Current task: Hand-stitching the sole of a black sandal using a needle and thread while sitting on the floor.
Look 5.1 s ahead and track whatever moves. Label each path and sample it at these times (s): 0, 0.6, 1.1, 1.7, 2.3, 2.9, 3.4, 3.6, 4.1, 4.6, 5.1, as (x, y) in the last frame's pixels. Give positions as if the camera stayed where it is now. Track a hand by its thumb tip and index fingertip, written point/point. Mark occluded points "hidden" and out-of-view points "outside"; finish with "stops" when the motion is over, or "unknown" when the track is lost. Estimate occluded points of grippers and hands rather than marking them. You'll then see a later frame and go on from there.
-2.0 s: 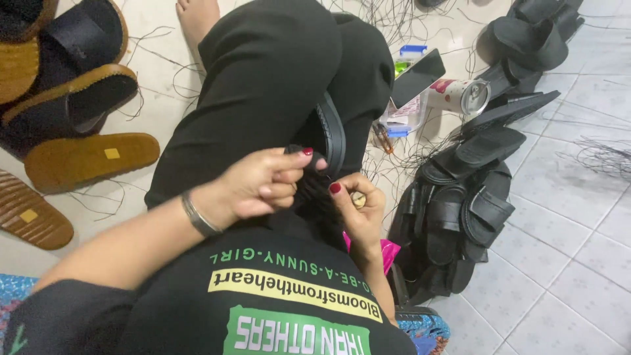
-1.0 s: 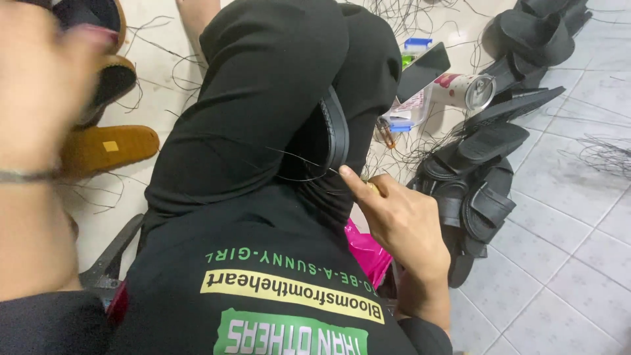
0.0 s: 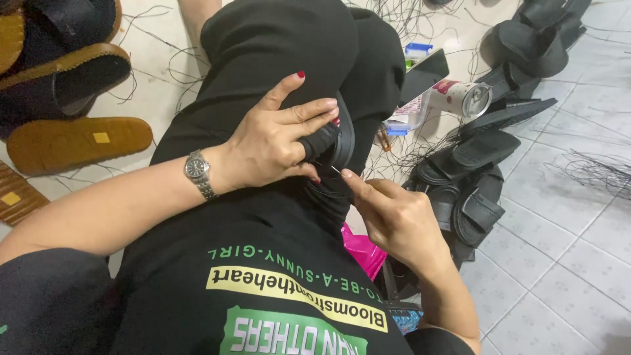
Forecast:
wooden-handled stitching awl: (357, 183) (349, 192) (346, 188) (349, 193) (373, 222) (368, 218) (328, 227) (532, 253) (350, 202) (356, 201) (367, 192)
black stitching thread: hidden hidden (307, 169) (322, 183) (330, 199) (330, 199) (308, 191) (260, 136) (312, 185) (316, 183) (288, 160)
left hand: (316, 170)/(302, 151) (304, 154)/(312, 142) (289, 201)/(298, 187) (305, 190)/(312, 180) (309, 182)/(322, 152) (313, 183)/(320, 148) (289, 188)/(283, 174) (132, 46)/(94, 38) (300, 183)/(251, 195) (308, 143)/(291, 157) (71, 37)/(48, 51)
right hand: (363, 199)/(347, 173) (348, 199)/(339, 180) (350, 194)/(343, 175) (350, 202)/(343, 182) (338, 219)/(344, 216) (345, 221)/(346, 223) (331, 197)/(333, 194) (529, 221)/(547, 236) (321, 194)/(324, 193) (325, 191)/(325, 198) (362, 198)/(344, 171)

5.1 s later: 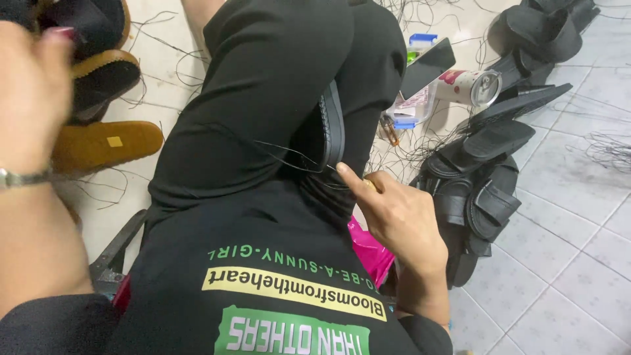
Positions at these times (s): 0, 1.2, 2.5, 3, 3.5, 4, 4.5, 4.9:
wooden-handled stitching awl: (368, 184) (350, 173) (386, 218) (398, 194) (375, 204) (370, 191) (362, 179) (349, 141)
black stitching thread: (291, 156) hidden (336, 186) (349, 185) (318, 175) (316, 176) (322, 157) (322, 164)
left hand: (78, 38)/(56, 51) (320, 165)/(305, 145) (309, 173)/(316, 146) (319, 169)/(320, 159) (285, 153)/(259, 164) (285, 169)/(264, 173) (311, 124)/(281, 143) (311, 184)/(288, 173)
right hand: (363, 191)/(344, 163) (351, 184)/(336, 162) (351, 218)/(355, 212) (370, 205)/(372, 203) (377, 180)/(377, 179) (352, 182)/(362, 159) (336, 160)/(335, 172) (317, 135)/(343, 111)

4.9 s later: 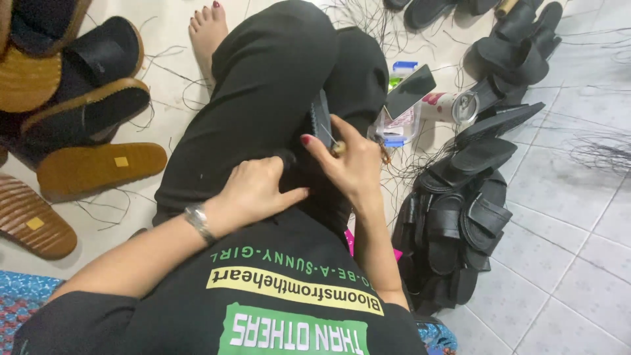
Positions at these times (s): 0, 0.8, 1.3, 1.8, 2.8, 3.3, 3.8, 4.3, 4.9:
black slide sandal: (320, 118) (331, 79) (331, 79) (334, 87) stops
wooden-handled stitching awl: (338, 148) (323, 224) (356, 175) (358, 182) (345, 168) (340, 173) (359, 191) (363, 206) (363, 206)
black stitching thread: (314, 170) (313, 185) (268, 149) hidden hidden (317, 161) (323, 175) (322, 181) (325, 180)
left hand: (305, 192)/(284, 183) (294, 164)/(296, 144) (126, 74)/(90, 30) (316, 168)/(309, 133) (321, 158)/(295, 141) (296, 191)/(303, 181) (299, 182)/(308, 168) (301, 169)/(305, 150) (307, 172)/(309, 152)
right hand: (308, 143)/(331, 121) (313, 209)/(309, 201) (355, 182)/(334, 154) (359, 189)/(334, 158) (341, 175)/(327, 151) (336, 178)/(337, 165) (366, 210)/(340, 178) (329, 204)/(339, 191) (330, 197)/(334, 195)

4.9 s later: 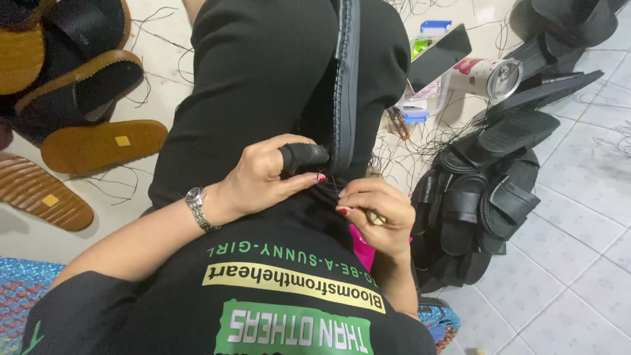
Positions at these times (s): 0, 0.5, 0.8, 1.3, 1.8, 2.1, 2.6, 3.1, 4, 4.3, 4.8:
black slide sandal: (343, 84) (344, 88) (341, 88) (341, 88) (341, 88) (341, 88) (341, 88) (348, 87) (334, 76) (331, 81) (345, 89)
wooden-handled stitching awl: (375, 217) (375, 212) (391, 192) (476, 239) (357, 197) (361, 188) (367, 240) (371, 185) (353, 179) (343, 176) (348, 182)
black stitching thread: (334, 186) (335, 186) (346, 185) (291, 148) (319, 179) (327, 167) (271, 146) hidden hidden hidden (296, 165)
left hand: (315, 177)/(318, 155) (319, 176)/(316, 156) (317, 170)/(313, 165) (236, 118)/(202, 142) (303, 176)/(264, 194) (315, 133)/(286, 151) (172, 116)/(189, 125) (315, 177)/(304, 145) (312, 171)/(295, 156) (313, 165)/(306, 141) (299, 208)/(314, 197)
right hand: (340, 206)/(343, 202) (343, 214)/(355, 216) (365, 193)/(374, 202) (479, 216)/(457, 209) (328, 187)/(332, 188) (334, 172)/(334, 182) (351, 240)/(334, 219) (366, 189)/(346, 160) (355, 196)/(342, 174) (348, 191)/(335, 171) (348, 191)/(344, 176)

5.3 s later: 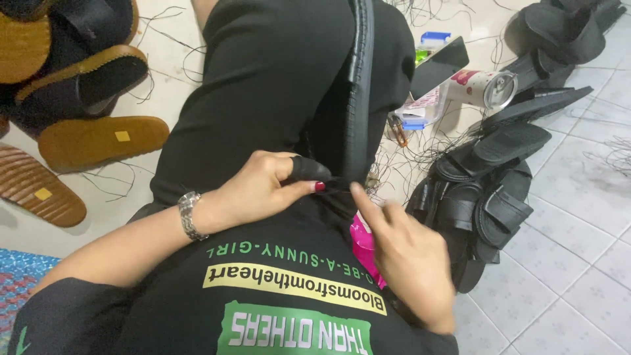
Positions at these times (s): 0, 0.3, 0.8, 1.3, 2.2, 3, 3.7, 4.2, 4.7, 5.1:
wooden-handled stitching awl: (376, 204) (379, 223) (372, 199) (379, 220) (529, 239) (373, 184) (401, 132) (370, 200) (369, 183) (370, 186)
black stitching thread: (336, 184) (334, 192) (332, 187) (334, 191) (261, 135) (335, 169) (327, 172) (329, 187) (277, 143) (239, 116)
left hand: (313, 191)/(320, 175) (310, 179)/(316, 154) (314, 177)/(315, 150) (307, 172)/(308, 160) (137, 42)/(98, 59) (318, 137)/(295, 151) (267, 122)/(270, 82) (308, 181)/(313, 142) (152, 63)/(118, 29) (322, 175)/(313, 153)
right hand: (382, 227)/(359, 195) (349, 216)/(350, 207) (341, 209)/(345, 213) (344, 222)/(348, 224) (519, 202)/(531, 204) (348, 162)/(354, 158) (374, 138)/(377, 104) (345, 198)/(348, 173) (364, 191)/(350, 166) (365, 192)/(348, 165)

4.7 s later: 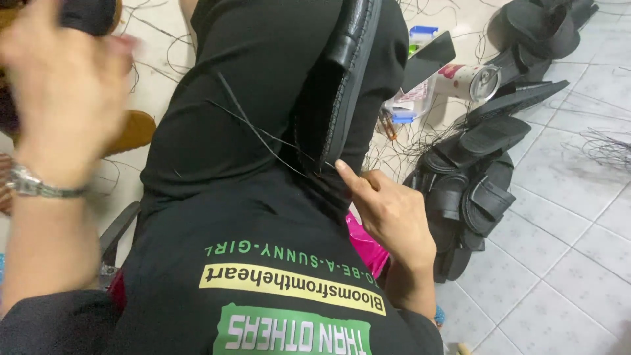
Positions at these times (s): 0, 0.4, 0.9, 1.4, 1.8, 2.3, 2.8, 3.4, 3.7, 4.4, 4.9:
black slide sandal: (340, 84) (350, 83) (345, 82) (342, 85) (342, 85) (342, 85) (342, 85) (337, 84) (338, 86) (341, 78) (310, 83)
wooden-handled stitching awl: (361, 179) (362, 182) (352, 176) (338, 175) (342, 177) (337, 175) (332, 180) (369, 207) (361, 205) (384, 231) (409, 207)
black stitching thread: (266, 140) (227, 113) (247, 129) (265, 144) (279, 156) (277, 154) (304, 170) (326, 183) (321, 184) (344, 191) (310, 206)
left hand: (133, 57)/(96, 21) (313, 172)/(304, 150) (319, 169)/(299, 151) (306, 175)/(292, 153) (226, 159)/(223, 142) (266, 180)/(249, 187) (289, 176)/(291, 162) (298, 178)/(307, 159) (307, 179)/(306, 153) (324, 183)/(295, 155) (287, 170)/(262, 163)
right hand: (355, 187)/(341, 163) (357, 188)/(339, 162) (354, 188)/(336, 165) (336, 189)/(333, 166) (341, 182)/(337, 167) (336, 184)/(332, 170) (334, 183)/(330, 171) (338, 199)/(338, 191) (326, 202)/(331, 199) (345, 233)/(352, 229) (398, 216)/(405, 193)

